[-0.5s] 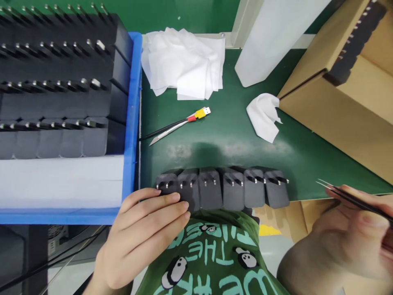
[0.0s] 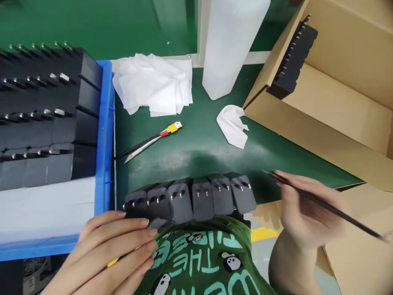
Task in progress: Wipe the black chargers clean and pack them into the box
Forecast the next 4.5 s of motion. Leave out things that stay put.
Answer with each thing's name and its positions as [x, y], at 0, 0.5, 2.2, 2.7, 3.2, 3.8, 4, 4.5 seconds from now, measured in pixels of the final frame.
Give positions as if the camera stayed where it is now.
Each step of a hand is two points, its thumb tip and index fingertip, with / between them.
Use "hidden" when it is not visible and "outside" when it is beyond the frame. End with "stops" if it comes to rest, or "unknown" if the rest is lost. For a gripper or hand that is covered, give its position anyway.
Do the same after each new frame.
black tweezers: [322, 203] [280, 166] [276, 154] stops
white wiping cloth: [233, 125] [233, 125] [210, 257] [217, 193] [273, 244] [280, 182] [250, 172] [208, 175]
set of three black chargers: [162, 206] [161, 208] [168, 201] [164, 201] [162, 199] [162, 199] [163, 205] [167, 201]
right hand: [279, 185]/[294, 181] [288, 171]/[277, 160] [236, 275]/outside [204, 232]/[194, 224] [319, 250]/[312, 251] [286, 182]/[296, 172] [251, 178]/[243, 179] [214, 180]/[201, 183]

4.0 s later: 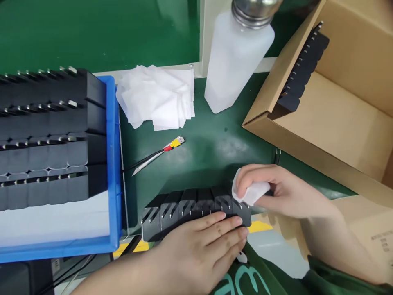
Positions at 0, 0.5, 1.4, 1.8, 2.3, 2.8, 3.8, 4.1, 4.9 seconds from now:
white wiping cloth: [249, 189] [209, 191] [179, 175] [269, 194] outside [178, 220] [154, 257] [218, 272] outside
plastic dispenser bottle with metal cap: [238, 57] [238, 57] [238, 57] [238, 57] [238, 57] [238, 57] [238, 57] [238, 57] [227, 72]
set of three black chargers: [169, 216] [172, 212] [126, 265] [164, 227] [157, 251] [159, 237] [173, 216] [165, 226] [165, 226]
left hand: [234, 259]/[246, 241] [229, 249]/[240, 239] outside/[224, 284] [151, 237]/[143, 202] outside [174, 247]/[156, 211] [166, 223]/[167, 202] [140, 294]/[129, 283] [245, 68]/[241, 38]
right hand: [249, 197]/[242, 201] [215, 200]/[203, 204] [150, 188]/[155, 190] [289, 194]/[289, 182] outside [190, 253]/[167, 250] [163, 282]/[157, 275] [243, 281]/outside outside

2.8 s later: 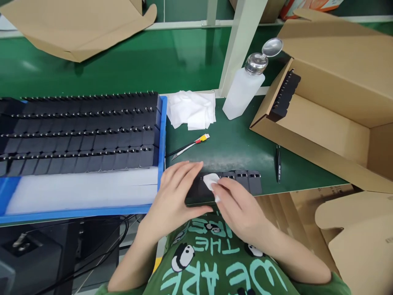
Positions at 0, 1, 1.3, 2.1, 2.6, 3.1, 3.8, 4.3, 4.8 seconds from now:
white wiping cloth: [212, 182] [192, 211] [243, 202] [274, 54] [269, 70] [253, 72] [253, 72] [255, 72] [267, 85]
plastic dispenser bottle with metal cap: [244, 88] [244, 88] [244, 88] [241, 94] [244, 65] [209, 54] [213, 58] [220, 52] [234, 79]
left hand: [209, 202]/[203, 168] [199, 192]/[201, 174] [201, 203]/[204, 182] [252, 91]/[249, 79] [260, 72]/[255, 55] [248, 63]/[243, 45] [242, 66]/[238, 47] [250, 63]/[246, 43] [240, 84]/[232, 72]
right hand: [224, 196]/[212, 188] [206, 217]/[199, 218] [261, 193]/[251, 196] [278, 60]/[267, 55] [281, 44]/[275, 49] [271, 44]/[260, 50] [273, 46]/[262, 52] [274, 50]/[261, 55] [287, 63]/[274, 66]

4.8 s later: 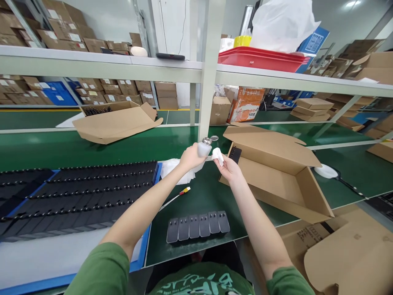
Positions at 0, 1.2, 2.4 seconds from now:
white wiping cloth: [217, 156] [170, 242] [168, 236]
left hand: [205, 156]/[200, 150] [169, 241]/[178, 217] [166, 237]/[178, 217]
right hand: [222, 148]/[218, 148] [175, 251]/[173, 250] [170, 247]/[166, 245]

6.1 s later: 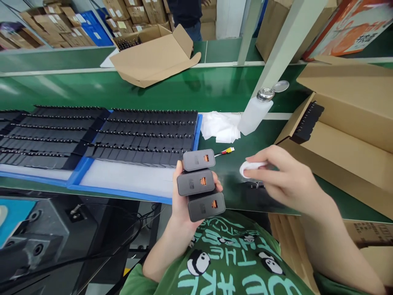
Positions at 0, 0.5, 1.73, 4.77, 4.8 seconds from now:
white wiping cloth: [251, 169] hidden [249, 170] [229, 187] [235, 187]
set of three black chargers: [200, 183] hidden [328, 121] stops
set of three black chargers: [259, 185] [259, 185] [259, 185] [218, 186] [216, 188]
left hand: [183, 158]/[208, 168] [212, 157]/[213, 152] [297, 151]/[298, 140] [206, 162]/[226, 174] [207, 163]/[227, 174]
right hand: [254, 171]/[241, 179] [219, 186]/[211, 149] [327, 116]/[330, 112] [250, 213]/[230, 206] [255, 206]/[235, 202]

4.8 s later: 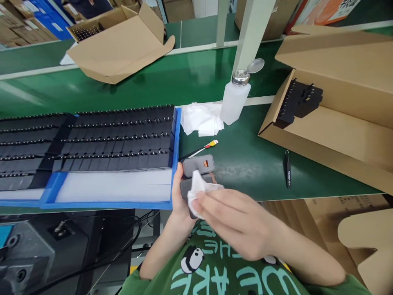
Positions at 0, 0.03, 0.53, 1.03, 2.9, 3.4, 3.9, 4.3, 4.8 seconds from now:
white wiping cloth: [200, 191] [208, 189] [197, 197] [210, 188] [225, 151] [244, 154] [209, 182] [262, 154] [222, 183]
set of three black chargers: [199, 185] [197, 188] [196, 187] [198, 183] [196, 191] [205, 189] [217, 200] [204, 197] [201, 195]
left hand: [181, 163]/[205, 172] [182, 163]/[206, 172] [174, 164]/[202, 169] [179, 162]/[201, 167] [183, 164]/[207, 173] [194, 164]/[217, 170] [205, 174]/[219, 188] [190, 169]/[217, 177] [190, 169]/[210, 180]
right hand: [221, 219]/[203, 212] [228, 209]/[209, 205] [213, 224]/[196, 215] [218, 218]/[204, 212] [235, 169]/[223, 165] [251, 161]/[235, 158] [226, 183]/[206, 184] [278, 160]/[262, 154] [238, 198]/[222, 191]

